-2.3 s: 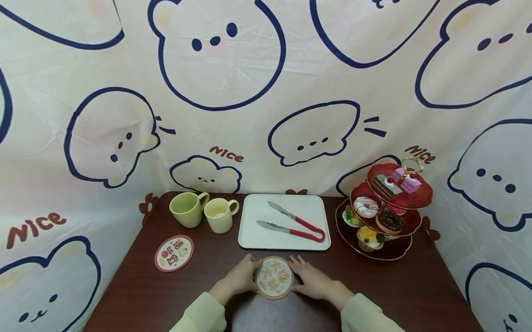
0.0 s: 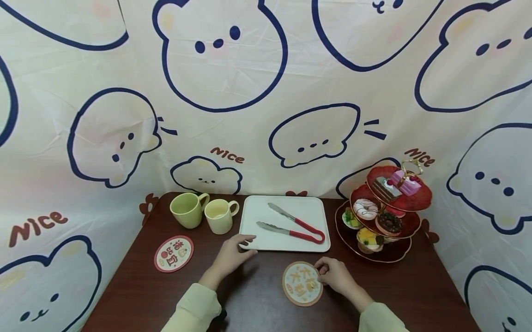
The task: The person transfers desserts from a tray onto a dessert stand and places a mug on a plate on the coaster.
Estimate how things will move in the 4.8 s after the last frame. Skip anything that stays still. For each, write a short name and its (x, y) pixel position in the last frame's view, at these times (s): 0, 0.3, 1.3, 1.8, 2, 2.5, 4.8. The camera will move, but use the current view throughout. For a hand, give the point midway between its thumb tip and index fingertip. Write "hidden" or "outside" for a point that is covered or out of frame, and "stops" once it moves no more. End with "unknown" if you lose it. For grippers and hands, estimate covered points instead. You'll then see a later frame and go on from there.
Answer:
round coaster with orange rim and lettering: (303, 283) (311, 282) (355, 285) (373, 288) (379, 289) (387, 289) (398, 292)
left hand: (251, 244) (236, 238) (208, 225) (206, 218) (207, 215) stops
right hand: (311, 274) (320, 275) (365, 280) (383, 286) (388, 287) (397, 288) (398, 282)

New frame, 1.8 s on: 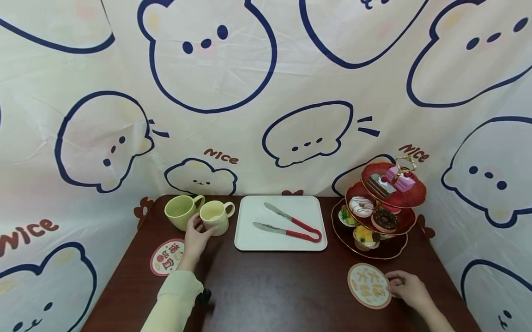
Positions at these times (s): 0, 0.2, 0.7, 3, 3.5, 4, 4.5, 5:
round coaster with orange rim and lettering: (369, 286) (375, 287) (383, 286) (395, 291) stops
pale yellow mug: (214, 218) (214, 217) (214, 217) (209, 220) (213, 220) (221, 221) (235, 228) (250, 239)
left hand: (202, 220) (203, 217) (207, 213) (204, 214) (207, 214) (216, 216) (230, 222) (245, 234)
right hand: (380, 283) (385, 284) (395, 285) (395, 279) (377, 266) (359, 250) (330, 251) (311, 251)

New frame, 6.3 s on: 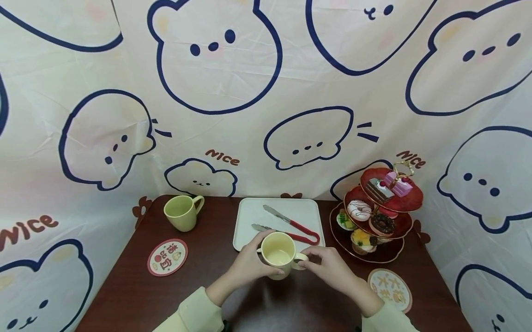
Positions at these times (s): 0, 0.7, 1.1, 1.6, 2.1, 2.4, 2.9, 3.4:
pale yellow mug: (278, 255) (289, 249) (308, 244) (340, 252) (373, 264) (386, 271) (395, 278) (397, 279)
left hand: (275, 251) (267, 236) (253, 225) (228, 223) (199, 225) (174, 224) (154, 244) (153, 249)
right hand: (292, 262) (303, 256) (325, 250) (359, 259) (396, 272) (407, 281) (416, 291) (416, 292)

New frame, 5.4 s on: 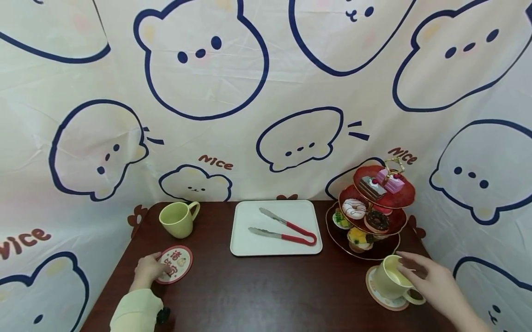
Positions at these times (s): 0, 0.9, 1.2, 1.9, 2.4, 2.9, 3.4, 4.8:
round coaster with red rim and lettering: (174, 265) (183, 269) (187, 270) (202, 273) (217, 274) (226, 275) (234, 276) (263, 284)
left hand: (158, 262) (166, 268) (170, 269) (186, 272) (202, 274) (209, 276) (217, 276) (243, 282)
right hand: (391, 259) (318, 272) (308, 274) (289, 277) (274, 280) (265, 284) (262, 284) (270, 278)

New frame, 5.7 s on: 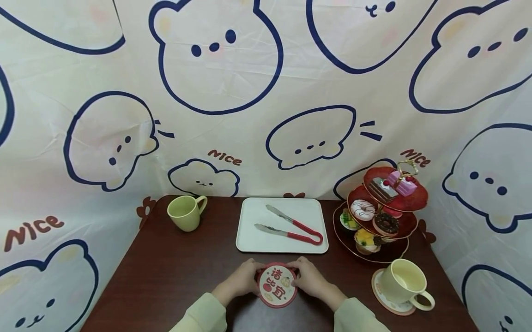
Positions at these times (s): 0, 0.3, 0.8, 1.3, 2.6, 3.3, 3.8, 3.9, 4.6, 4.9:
round coaster with red rim and lettering: (277, 285) (286, 283) (301, 282) (316, 280) hidden (335, 283) stops
left hand: (259, 281) (259, 280) (247, 265) (222, 251) (165, 223) (172, 216) (173, 212) stops
right hand: (282, 275) (291, 274) (306, 274) (322, 272) unknown

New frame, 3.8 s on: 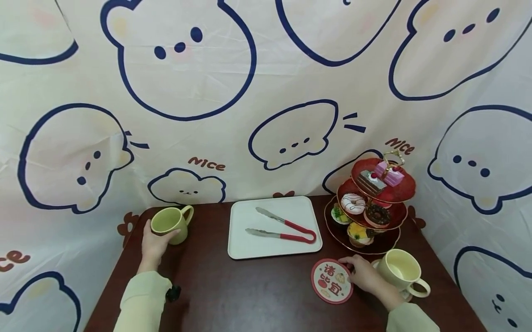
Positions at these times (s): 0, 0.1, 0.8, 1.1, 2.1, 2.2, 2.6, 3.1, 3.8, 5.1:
light green mug: (170, 226) (169, 226) (169, 226) (168, 227) (170, 228) (174, 228) (190, 225) (207, 229) (240, 237) (289, 257)
left hand: (157, 226) (158, 225) (161, 224) (160, 225) (163, 224) (165, 223) (181, 222) (200, 225) (234, 232) (282, 255)
right hand: (338, 271) (338, 271) (339, 272) (337, 271) (335, 261) (335, 259) (332, 252) (329, 242) (316, 242) (306, 259)

